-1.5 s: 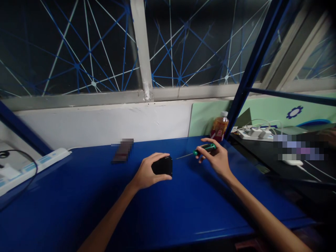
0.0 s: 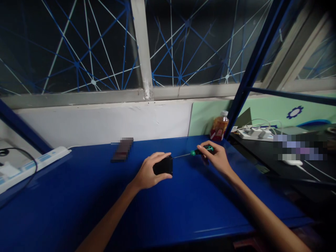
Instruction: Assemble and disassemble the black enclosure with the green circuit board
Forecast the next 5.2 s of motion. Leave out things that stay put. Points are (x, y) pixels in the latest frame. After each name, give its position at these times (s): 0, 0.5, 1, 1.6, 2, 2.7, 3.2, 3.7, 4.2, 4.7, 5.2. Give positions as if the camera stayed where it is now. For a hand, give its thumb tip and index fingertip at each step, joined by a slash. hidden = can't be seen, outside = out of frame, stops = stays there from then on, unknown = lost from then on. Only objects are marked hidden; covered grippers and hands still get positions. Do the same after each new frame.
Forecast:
flat black enclosure: (160, 167) (155, 171) stops
green and black screwdriver: (194, 153) (191, 164) (190, 166) (187, 166) (190, 167) stops
left hand: (172, 176)/(171, 154) (172, 179)/(171, 156) (171, 181)/(173, 158) (172, 179)/(167, 160) (173, 184)/(170, 163) stops
right hand: (199, 147)/(201, 149) (194, 162)/(197, 169) (190, 171)/(195, 169) (187, 169)/(191, 167) (190, 168)/(192, 168) (189, 170)/(193, 168) (189, 166)/(192, 167) (189, 172)/(193, 168) (188, 167)/(192, 168) (188, 173)/(192, 167) (189, 171)/(192, 167)

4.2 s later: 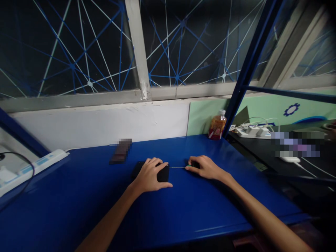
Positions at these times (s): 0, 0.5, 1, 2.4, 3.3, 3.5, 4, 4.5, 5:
green and black screwdriver: (189, 167) (190, 167) (190, 167) (192, 166) (195, 160) (191, 165) (188, 170) stops
left hand: (173, 187)/(170, 164) (172, 187)/(170, 164) (172, 187)/(170, 164) (172, 168)/(172, 164) (168, 187)/(171, 165) (168, 184)/(169, 164) (167, 175)/(166, 157) stops
right hand: (187, 167)/(191, 167) (187, 173)/(191, 167) (188, 171)/(191, 167) (191, 170)/(193, 168) (192, 164)/(195, 163) (187, 168)/(194, 171) (185, 172)/(196, 178) (185, 174)/(191, 175) (188, 176)/(192, 173)

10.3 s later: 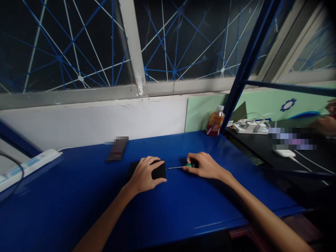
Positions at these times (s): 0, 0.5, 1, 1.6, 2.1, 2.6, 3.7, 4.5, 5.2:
green and black screwdriver: (188, 166) (188, 167) (194, 155) (194, 156) (193, 157) (188, 166) (186, 167) stops
left hand: (166, 179)/(166, 162) (167, 171)/(169, 169) (173, 164)/(173, 165) (157, 178)/(159, 162) (151, 167)/(153, 157) (155, 164)/(158, 161) (152, 161)/(154, 163) stops
right hand: (184, 167)/(190, 165) (184, 170)/(190, 167) (192, 156)/(199, 157) (191, 156)/(197, 157) (189, 158)/(196, 159) (184, 165)/(195, 171) (182, 168)/(191, 172) (182, 167)/(193, 175) (183, 166)/(187, 171)

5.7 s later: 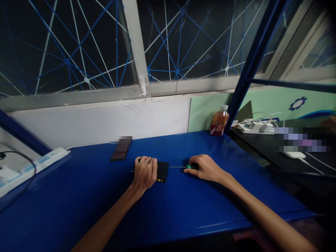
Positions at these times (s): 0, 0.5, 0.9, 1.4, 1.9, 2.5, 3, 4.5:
left hand: (155, 161)/(157, 166) (168, 175)/(163, 158) (170, 187)/(167, 163) (171, 187)/(166, 163) (171, 185)/(166, 160) (171, 185)/(165, 161) stops
right hand: (185, 170)/(191, 168) (186, 167)/(190, 167) (186, 167)/(194, 173) (186, 171)/(189, 167) (187, 169)/(193, 170) (185, 172)/(191, 165) (188, 171)/(192, 166) (189, 164)/(189, 166)

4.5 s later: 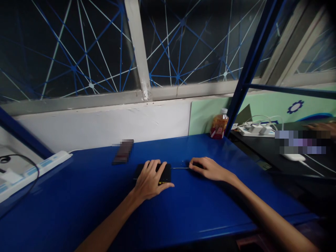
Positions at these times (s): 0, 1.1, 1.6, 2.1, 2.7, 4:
green and black screwdriver: (192, 168) (192, 169) (192, 168) (191, 168) (190, 167) (200, 157)
left hand: (173, 185)/(167, 163) (173, 185)/(167, 163) (173, 185)/(168, 162) (172, 183)/(166, 160) (172, 182)/(166, 161) (175, 160)/(176, 159)
right hand: (191, 167)/(191, 169) (190, 175)/(194, 169) (190, 172)/(194, 168) (189, 172)/(193, 168) (188, 171)/(193, 167) (197, 160)/(203, 158)

